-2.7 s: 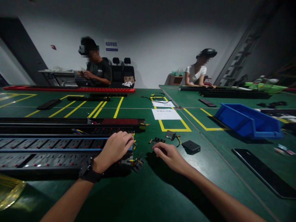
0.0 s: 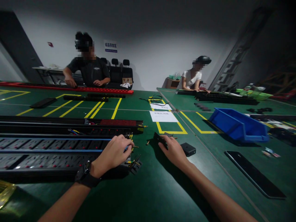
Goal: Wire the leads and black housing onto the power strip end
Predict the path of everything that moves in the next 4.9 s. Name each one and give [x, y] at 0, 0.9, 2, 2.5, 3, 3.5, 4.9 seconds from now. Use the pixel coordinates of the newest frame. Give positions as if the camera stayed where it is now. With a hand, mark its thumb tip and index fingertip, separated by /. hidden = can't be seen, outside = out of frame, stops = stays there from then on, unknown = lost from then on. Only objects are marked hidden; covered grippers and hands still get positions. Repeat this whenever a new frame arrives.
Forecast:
black end plate with short lead: [160, 140] [153, 145] [134, 152] [133, 148] [133, 149] hidden [133, 147]
left hand: [130, 146]/[133, 148] [130, 146]/[133, 149] [130, 147]/[133, 148] [130, 146]/[132, 146] [129, 145]/[132, 145] [138, 152]/[139, 150] [126, 130]/[127, 132]
right hand: [160, 143]/[158, 139] [156, 146]/[161, 152] [145, 161]/[133, 145] [152, 149]/[145, 142] [151, 145]/[148, 146] [141, 153]/[145, 151] [147, 143]/[146, 145]

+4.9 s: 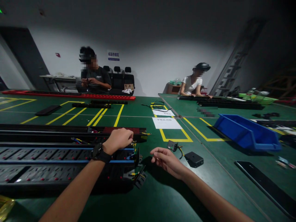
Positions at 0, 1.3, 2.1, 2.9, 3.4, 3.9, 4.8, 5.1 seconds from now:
left hand: [130, 138]/[130, 141] [133, 141]/[138, 141] [133, 141]/[134, 142] stops
right hand: [152, 154]/[151, 154] [151, 155]/[150, 155] [152, 155]/[150, 155] [151, 155]/[150, 155] [151, 154]/[150, 155] [152, 154]/[151, 155] [159, 153]/[156, 153] [186, 143]/[184, 141]

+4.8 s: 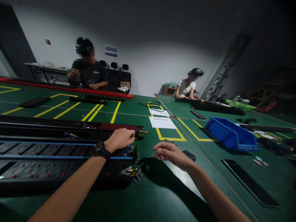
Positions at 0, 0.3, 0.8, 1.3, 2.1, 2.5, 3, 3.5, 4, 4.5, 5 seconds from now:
black box housing: [190, 155] [190, 155] [188, 154] [187, 158] [136, 144] [137, 142] stops
left hand: [132, 137]/[132, 139] [132, 137]/[132, 139] [132, 136]/[132, 138] [133, 137]/[132, 138] [131, 137]/[132, 138] [132, 138]/[132, 138] [131, 136]/[132, 138] [130, 137]/[132, 138] [131, 138]/[132, 139] [130, 136]/[132, 137] [128, 133]/[130, 134]
right hand: [157, 149]/[154, 150] [181, 141]/[178, 139] [185, 150]/[185, 147] [186, 154]/[189, 157] [139, 144]/[136, 140] [141, 146]/[136, 140] [140, 146]/[133, 139] [141, 149]/[133, 138] [140, 150]/[132, 137] [142, 150]/[131, 136] [141, 139]/[137, 136]

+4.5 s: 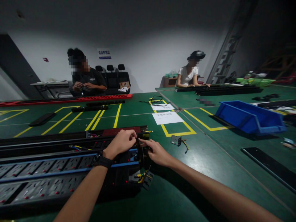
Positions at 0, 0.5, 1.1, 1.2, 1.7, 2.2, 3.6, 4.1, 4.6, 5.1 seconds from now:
right hand: [149, 152]/[136, 139] [146, 141]/[141, 138] [147, 137]/[143, 141] [146, 137]/[143, 142] [146, 138]/[143, 144] [146, 138]/[143, 145] [145, 139]/[144, 148] stops

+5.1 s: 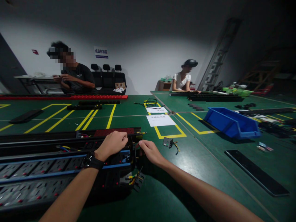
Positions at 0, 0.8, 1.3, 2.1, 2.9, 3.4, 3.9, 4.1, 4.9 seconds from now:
short yellow-green lead wire: [177, 148] [177, 148] [177, 148] [177, 148] [176, 142] [181, 135] [154, 135] [142, 135] [146, 140]
right hand: [138, 140]/[137, 150] [138, 140]/[137, 150] [138, 140]/[137, 150] [139, 139]/[137, 146] [176, 143]/[174, 142] [181, 138]/[179, 136] [150, 130]/[149, 129] [145, 137]/[145, 133] [153, 132]/[151, 130]

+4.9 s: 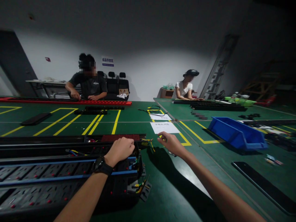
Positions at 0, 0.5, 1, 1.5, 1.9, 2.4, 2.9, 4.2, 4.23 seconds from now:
gray and black socket module: [172, 153] [177, 147] [174, 145] [154, 138] [153, 139] [153, 140] [153, 141] [151, 143] [151, 143]
right hand: [158, 139]/[157, 137] [179, 147]/[175, 145] [172, 145]/[170, 143] [157, 140]/[155, 134] [157, 141]/[154, 136] [150, 142]/[150, 138] [151, 143]/[150, 142] [165, 157]/[162, 157] [165, 157]/[162, 157]

